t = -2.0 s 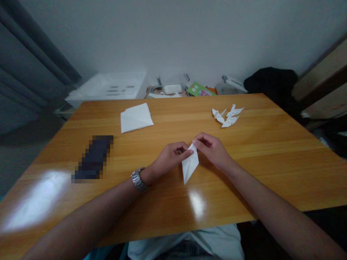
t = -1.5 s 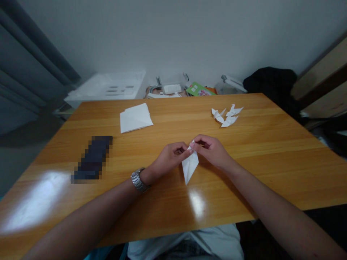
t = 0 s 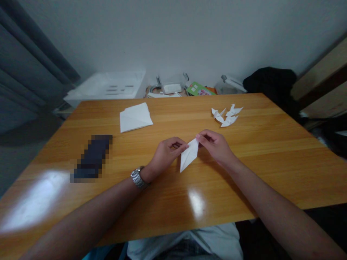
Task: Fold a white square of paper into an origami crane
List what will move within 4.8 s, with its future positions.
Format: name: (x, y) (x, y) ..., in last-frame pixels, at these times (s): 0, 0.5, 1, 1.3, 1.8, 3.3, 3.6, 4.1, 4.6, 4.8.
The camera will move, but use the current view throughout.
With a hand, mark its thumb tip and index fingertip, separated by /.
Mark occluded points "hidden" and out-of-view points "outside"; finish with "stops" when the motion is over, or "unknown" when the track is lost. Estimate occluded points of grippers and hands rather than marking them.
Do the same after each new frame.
partly folded white origami paper: (189, 153) (188, 151) (188, 148) (188, 146) (187, 147) (187, 150) (188, 152) (190, 146) stops
left hand: (189, 146)/(187, 148) (186, 144)/(184, 146) (188, 143)/(185, 144) (186, 142)/(184, 144) (186, 143)/(184, 144) (186, 144)/(186, 146) (188, 144)/(187, 146) (183, 138)/(186, 139) (172, 129)/(184, 135) (183, 137)/(185, 138)
right hand: (196, 136)/(197, 142) (194, 139)/(194, 140) (194, 139)/(194, 141) (193, 140)/(194, 141) (193, 141)/(193, 142) (189, 146)/(190, 150) (190, 145)/(191, 149) (193, 140)/(194, 145) stops

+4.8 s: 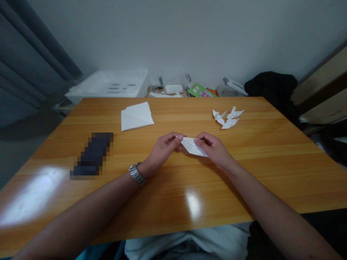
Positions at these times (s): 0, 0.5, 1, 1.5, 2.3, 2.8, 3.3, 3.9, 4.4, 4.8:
left hand: (184, 137)/(185, 138) (185, 139)/(186, 144) (187, 145)/(186, 148) (184, 142)/(183, 145) (182, 140)/(182, 142) (182, 141)/(182, 140) (182, 149)/(185, 148) (184, 154)/(189, 150) (189, 158)/(192, 150) (186, 154)/(188, 145)
right hand: (194, 140)/(195, 145) (193, 142)/(194, 145) (192, 145)/(192, 149) (193, 144)/(192, 147) (195, 142)/(195, 147) (194, 144)/(193, 144) (197, 147)/(192, 146) (197, 149)/(189, 143) (194, 150)/(189, 147) (194, 149)/(188, 147)

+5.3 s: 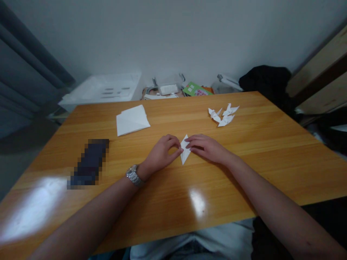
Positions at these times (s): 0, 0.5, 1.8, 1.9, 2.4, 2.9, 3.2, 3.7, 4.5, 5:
left hand: (182, 150)/(181, 148) (179, 151)/(182, 145) (181, 152)/(182, 152) (181, 152)/(182, 152) (183, 156)/(183, 155) (182, 154)/(183, 155) (182, 154)/(182, 154) (180, 153)/(182, 149) (181, 148)/(179, 150) (179, 145)/(178, 146)
right hand: (190, 149)/(186, 150) (187, 155)/(181, 149) (189, 161)/(187, 159) (189, 160)/(188, 159) (189, 155)/(189, 157) (189, 154)/(189, 154) (189, 157)/(184, 150) (189, 152)/(184, 151) (187, 150)/(189, 151) (187, 145)/(188, 146)

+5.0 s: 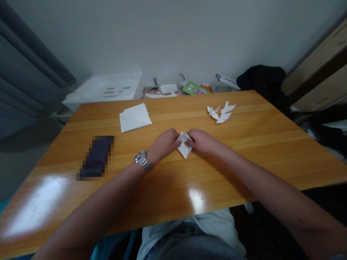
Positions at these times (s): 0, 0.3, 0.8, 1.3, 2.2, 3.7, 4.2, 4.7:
partly folded white origami paper: (184, 145) (184, 143) (184, 140) (182, 140) (182, 142) (182, 140) stops
left hand: (179, 141)/(178, 142) (178, 140)/(177, 142) (179, 141)/(179, 137) (183, 139)/(176, 138) (180, 139)/(179, 134) (180, 137)/(180, 135) (178, 139)/(183, 135) (176, 137)/(180, 131)
right hand: (187, 141)/(188, 142) (187, 142)/(188, 142) (187, 142)/(185, 138) (185, 145)/(187, 142) (185, 148)/(185, 143) (185, 135)/(181, 135) (188, 135)/(184, 134) (189, 135)/(185, 132)

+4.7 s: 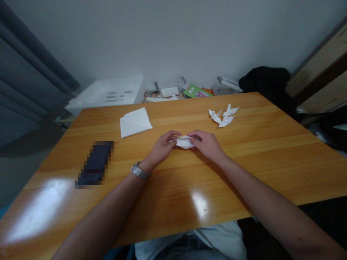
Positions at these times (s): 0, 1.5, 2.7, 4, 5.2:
partly folded white origami paper: (184, 142) (186, 147) stops
left hand: (177, 142)/(181, 136) (185, 141)/(185, 140) (186, 140)/(184, 142) (187, 142)/(185, 144) (187, 143)/(188, 140)
right hand: (190, 139)/(186, 137) (188, 142)/(188, 141) (190, 139)/(189, 139) (189, 141)/(188, 141) (187, 144)/(188, 144)

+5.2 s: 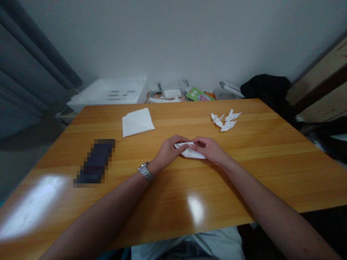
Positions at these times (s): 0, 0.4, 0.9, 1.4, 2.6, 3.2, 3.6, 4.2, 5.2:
left hand: (189, 145)/(190, 142) (187, 142)/(188, 137) (185, 138)/(187, 137) (182, 138)/(184, 136) (186, 139)/(184, 138) (185, 137)/(184, 137) (186, 139)/(184, 139) (187, 141)/(185, 136) (186, 140)/(184, 139)
right hand: (189, 146)/(189, 147) (191, 141)/(192, 144) (189, 147)/(187, 149) (189, 148)/(187, 149) (189, 146)/(188, 149) (191, 144)/(188, 144) (191, 142)/(189, 145) (192, 140)/(192, 140) (191, 142)/(190, 139)

